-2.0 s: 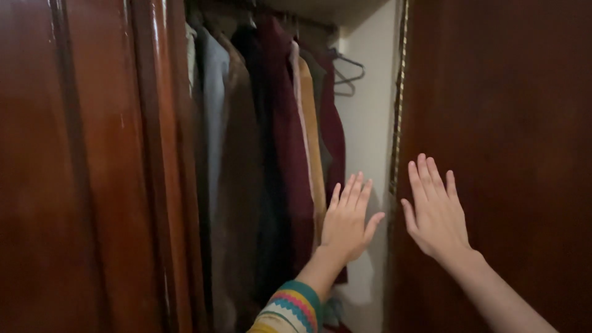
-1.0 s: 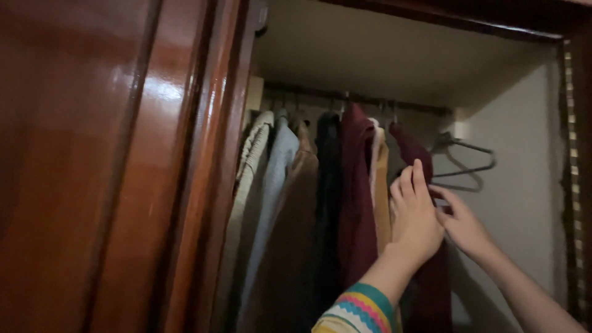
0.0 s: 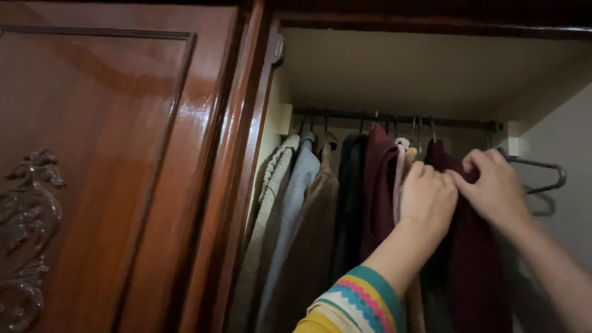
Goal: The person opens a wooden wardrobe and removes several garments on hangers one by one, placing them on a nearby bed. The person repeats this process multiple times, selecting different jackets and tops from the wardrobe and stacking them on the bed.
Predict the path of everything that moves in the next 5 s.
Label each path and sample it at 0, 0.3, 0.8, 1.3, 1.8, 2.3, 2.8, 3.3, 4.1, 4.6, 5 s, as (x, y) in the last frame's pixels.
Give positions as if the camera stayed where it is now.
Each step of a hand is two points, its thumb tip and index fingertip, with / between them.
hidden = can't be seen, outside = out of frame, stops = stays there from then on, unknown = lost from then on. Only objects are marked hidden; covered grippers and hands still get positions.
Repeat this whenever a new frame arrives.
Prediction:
maroon blazer with crest on hanger: (475, 259) (485, 248) (476, 237) (476, 230) (479, 236) (502, 277) outside outside hidden hidden hidden
left hand: (443, 195)/(439, 179) (434, 204)/(430, 190) (425, 229)/(435, 197) (426, 223)/(433, 191) (434, 212)/(434, 187) (445, 214)/(441, 189) (438, 285)/(444, 232) outside/(508, 278) outside unknown
right hand: (454, 174)/(469, 168) (514, 182)/(517, 172) (478, 176)/(498, 186) (492, 162)/(506, 174) (508, 173)/(523, 187) (530, 200)/(556, 218) outside outside unknown

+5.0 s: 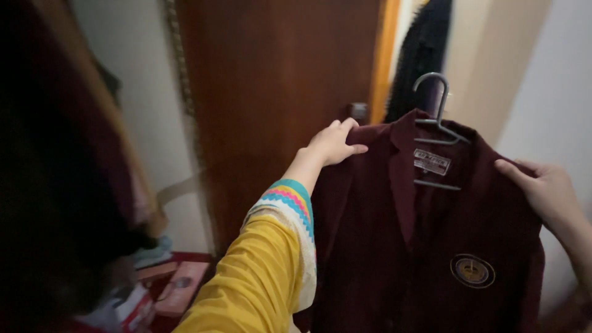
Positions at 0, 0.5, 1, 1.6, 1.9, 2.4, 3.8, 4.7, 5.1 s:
maroon blazer with crest on hanger: (421, 236) (552, 327) outside outside outside outside outside outside hidden
left hand: (365, 150)/(356, 127) (479, 212)/(470, 194) (548, 256)/(537, 234) outside outside outside outside outside (482, 261)/(488, 225)
right hand: (501, 165)/(499, 167) outside outside outside outside outside outside outside (483, 282)/(508, 246)

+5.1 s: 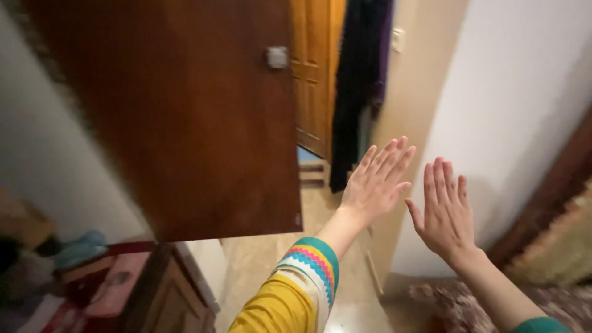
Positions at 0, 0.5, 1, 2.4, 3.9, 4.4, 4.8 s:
left hand: (408, 181)/(412, 146) (290, 137)/(279, 99) (139, 80)/(112, 44) outside outside outside outside
right hand: (409, 200)/(432, 164) (294, 146)/(303, 108) (146, 83)/(136, 45) outside outside outside outside

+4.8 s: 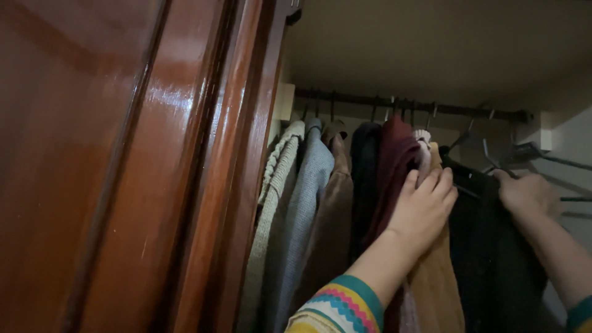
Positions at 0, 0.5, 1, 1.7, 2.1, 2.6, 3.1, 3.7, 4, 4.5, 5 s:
dark green cardigan on hanger: (495, 259) (503, 260) (506, 261) (504, 280) (500, 271) (503, 265) (529, 286) outside outside outside hidden
left hand: (443, 206)/(451, 184) (448, 209)/(455, 188) (448, 210)/(456, 190) (445, 212)/(447, 197) (452, 207)/(456, 193) (452, 208)/(457, 192) (456, 218)/(465, 194) (471, 228)/(475, 203) (502, 241)/(495, 208) outside unknown
right hand: (498, 175)/(518, 191) (501, 173)/(513, 191) (505, 165)/(521, 178) (501, 181)/(516, 191) (488, 186)/(504, 195) (496, 184)/(512, 194) (533, 184)/(551, 196) outside outside outside unknown

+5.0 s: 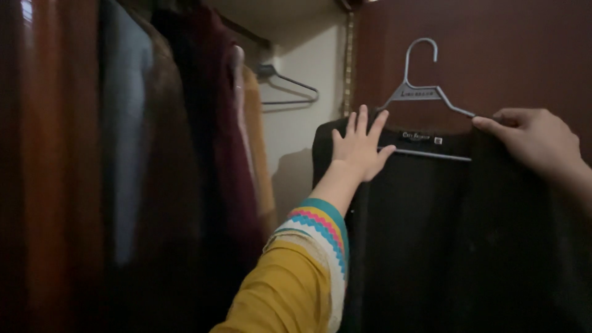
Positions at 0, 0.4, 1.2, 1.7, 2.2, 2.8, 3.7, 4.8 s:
dark green cardigan on hanger: (435, 236) outside hidden hidden hidden hidden hidden hidden
left hand: (391, 148)/(382, 110) (515, 188)/(475, 183) unknown
right hand: (477, 124)/(497, 130) outside unknown

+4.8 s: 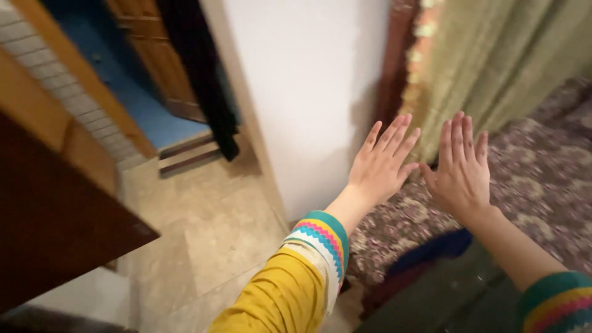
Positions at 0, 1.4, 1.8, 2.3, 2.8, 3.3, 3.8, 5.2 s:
left hand: (415, 165)/(416, 129) outside outside unknown
right hand: (419, 166)/(450, 122) outside outside unknown

